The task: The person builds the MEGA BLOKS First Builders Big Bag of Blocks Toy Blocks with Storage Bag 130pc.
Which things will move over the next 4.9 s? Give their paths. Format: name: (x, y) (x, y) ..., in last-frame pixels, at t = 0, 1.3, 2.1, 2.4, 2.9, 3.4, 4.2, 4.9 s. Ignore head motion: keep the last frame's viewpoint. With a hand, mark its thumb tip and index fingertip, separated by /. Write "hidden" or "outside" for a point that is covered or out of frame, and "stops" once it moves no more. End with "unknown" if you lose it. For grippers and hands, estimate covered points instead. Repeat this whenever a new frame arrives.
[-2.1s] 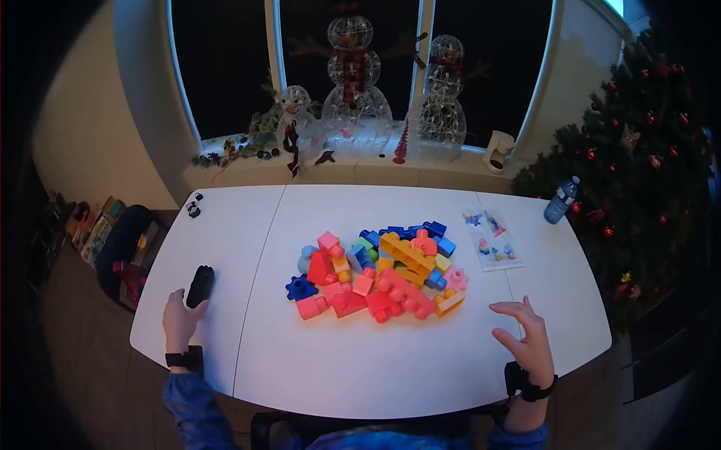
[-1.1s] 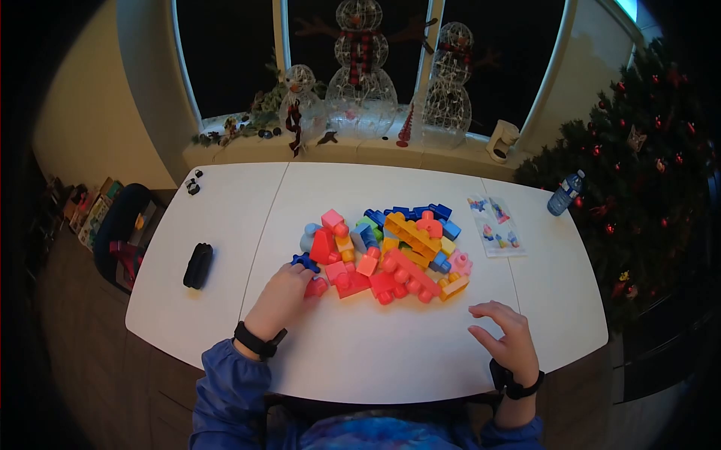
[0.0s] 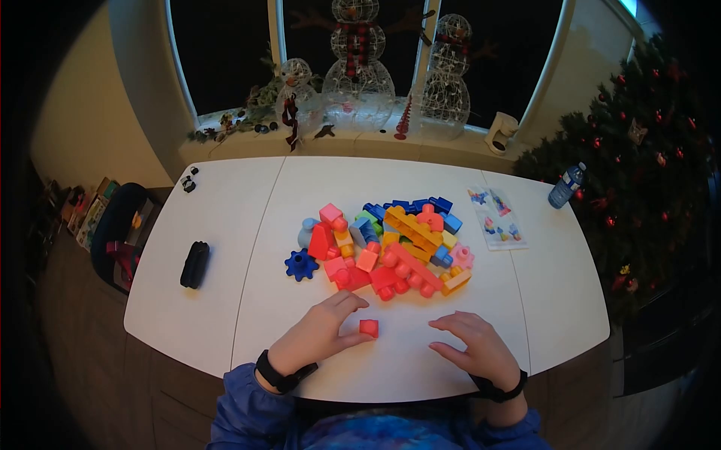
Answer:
pink one-stud block: (337, 270) (403, 302) (391, 322) stops
pink one-stud block: (367, 259) (367, 259) (367, 259) (367, 259) (372, 246) (400, 300) (408, 321) (412, 321)
left hand: (360, 330)/(364, 309) (388, 324)/(391, 288) (368, 334)/(365, 314) (373, 268)/(362, 248) (370, 258)/(359, 242) (390, 318)/(394, 286) (377, 337)/(379, 317) (352, 270)/(351, 250)
right hand: (432, 348)/(432, 326) (406, 323)/(407, 291) (391, 337)/(387, 314) (396, 329)/(397, 296) (407, 332)/(406, 306) (406, 319)/(407, 283) (407, 336)/(404, 316) (404, 333)/(402, 297)

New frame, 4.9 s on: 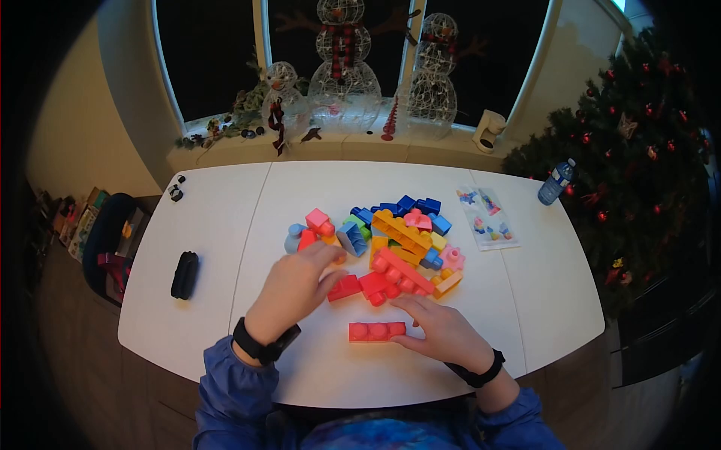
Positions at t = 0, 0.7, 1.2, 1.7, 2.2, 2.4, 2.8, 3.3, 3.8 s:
pink one-stud block: (319, 222) (355, 238) (418, 299) (416, 329) (420, 325) stops
red sloped block: (308, 240) (308, 240) (308, 240) (308, 240) (308, 240) (308, 240) (315, 255) (312, 250) (349, 358)
left hand: (340, 278)/(339, 257) (339, 253)/(347, 228) (384, 334)/(382, 292) (367, 344)/(366, 324) (374, 337)/(374, 316) (353, 315)/(351, 288) (304, 268)/(317, 234) (302, 259)/(306, 234) (336, 367)/(336, 347)
right hand: (396, 339)/(392, 303) (411, 308)/(408, 267) (419, 316)/(417, 288) (412, 341)/(411, 323) (414, 339)/(414, 315) (417, 338)/(418, 308) (421, 331)/(422, 305) (424, 328)/(425, 305) (432, 327)/(432, 307)

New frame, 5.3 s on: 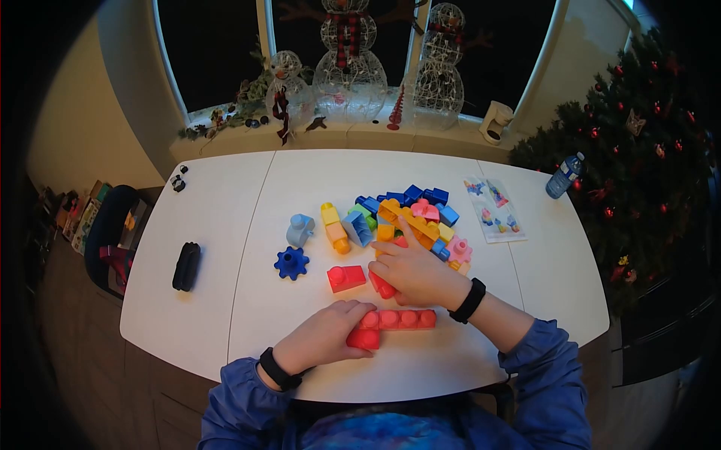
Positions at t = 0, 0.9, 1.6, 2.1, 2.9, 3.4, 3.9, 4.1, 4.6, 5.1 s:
red two-stud block: (382, 285) (413, 333) (396, 348) (397, 338) stops
red sloped block: (346, 278) (346, 278) (346, 278) (346, 278) (347, 276) (353, 271) (433, 313) (451, 332) (432, 337) (433, 338)
right hand: (391, 293)/(376, 271) (428, 352)/(408, 314) (406, 362)/(402, 344) (417, 345)/(423, 307) (420, 342)/(421, 301) (430, 328)/(430, 300) (444, 328)/(444, 299) (459, 344)/(459, 323) (439, 351)/(440, 331) (442, 283)/(452, 260)

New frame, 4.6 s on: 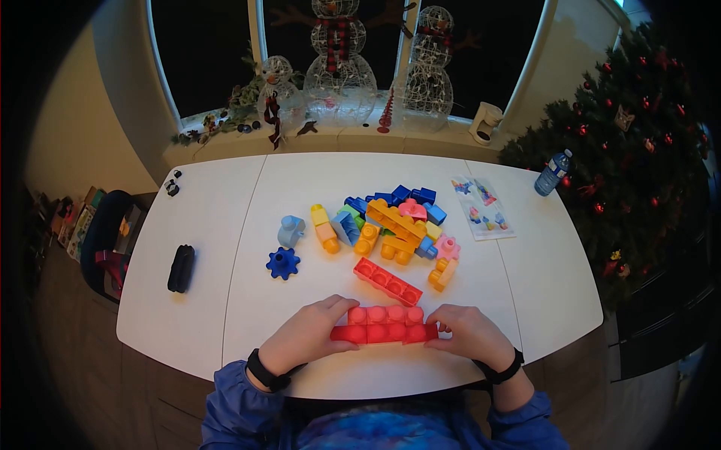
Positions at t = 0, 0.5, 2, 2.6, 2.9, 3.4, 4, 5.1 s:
long orange-yellow four-stud block: (395, 222) (395, 222) (388, 303) (388, 312) stops
long pink four-stud block: (388, 281) (388, 281) (388, 281) (388, 281) (388, 281) (385, 278) (392, 294) (387, 333)
left hand: (356, 347)/(356, 307) (360, 340)/(354, 294) (361, 318)/(360, 296) (363, 325)/(360, 307) (363, 325)/(360, 307) (348, 312)/(341, 289) (353, 306)/(365, 286) (359, 344)/(354, 334)
right hand: (429, 346)/(429, 326) (429, 279)/(438, 256) (420, 315)/(414, 293) (420, 321)/(414, 305) (418, 323)/(413, 304) (397, 294)/(404, 272) (415, 282)/(401, 283) (413, 344)/(418, 332)

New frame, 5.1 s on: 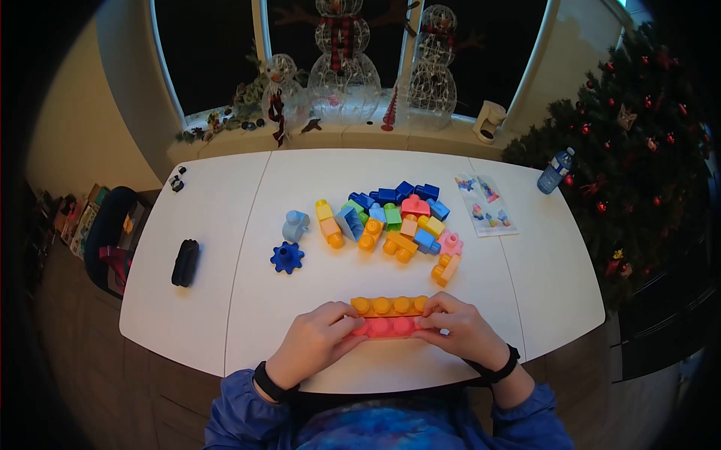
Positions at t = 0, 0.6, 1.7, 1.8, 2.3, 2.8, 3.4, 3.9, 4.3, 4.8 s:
long pink four-stud block: (390, 326) (390, 330) (389, 311) stops
orange-yellow one-stud block: (331, 232) (331, 232) (331, 232) (331, 232) (336, 237) (344, 276) (359, 293) stops
left hand: (362, 337)/(358, 327) (368, 343)/(359, 303) (360, 327)/(355, 288) (351, 302)/(350, 271) (324, 239)/(333, 235) (340, 292)/(338, 258) (354, 313)/(369, 280) (359, 336)/(356, 271) (359, 335)/(360, 280) (358, 332)/(357, 288)
right hand: (415, 338)/(420, 326) (420, 336)/(423, 298) (421, 326)/(417, 292) (420, 327)/(417, 292) (421, 327)/(417, 292) (419, 328)/(417, 292) (420, 328)/(416, 292) (434, 286)/(421, 247) (401, 268)/(405, 240) (411, 253)/(401, 227)

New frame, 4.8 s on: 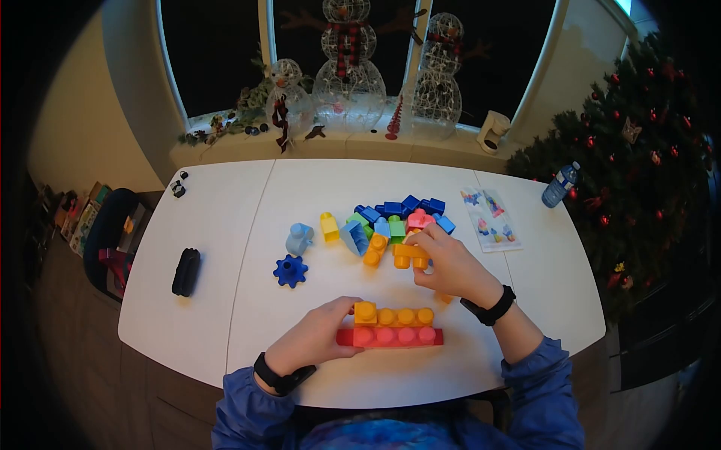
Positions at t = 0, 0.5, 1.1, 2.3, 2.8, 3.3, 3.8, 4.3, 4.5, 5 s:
long pink four-stud block: (394, 336) (394, 336) (394, 336) (394, 336) (394, 336) (354, 334) stops
orange-yellow two-stud block: (411, 255) (403, 316) (388, 324) (381, 325) stops
orange-yellow two-stud block: (375, 250) (375, 250) (375, 250) (373, 254) (400, 271) (399, 322) stops
orange-yellow one-stud block: (415, 242) (415, 242) (415, 242) (415, 242) (415, 242) (415, 242) (415, 242) (409, 248) (410, 250) (433, 271)
right hand: (417, 271)/(408, 244) (409, 322)/(395, 294) (387, 330)/(379, 294) (375, 272)/(372, 237) (406, 296)/(395, 249) (406, 344)/(387, 293) (401, 345)/(383, 293) (422, 251)/(407, 243) (419, 247)/(408, 244) (430, 288)/(428, 259)

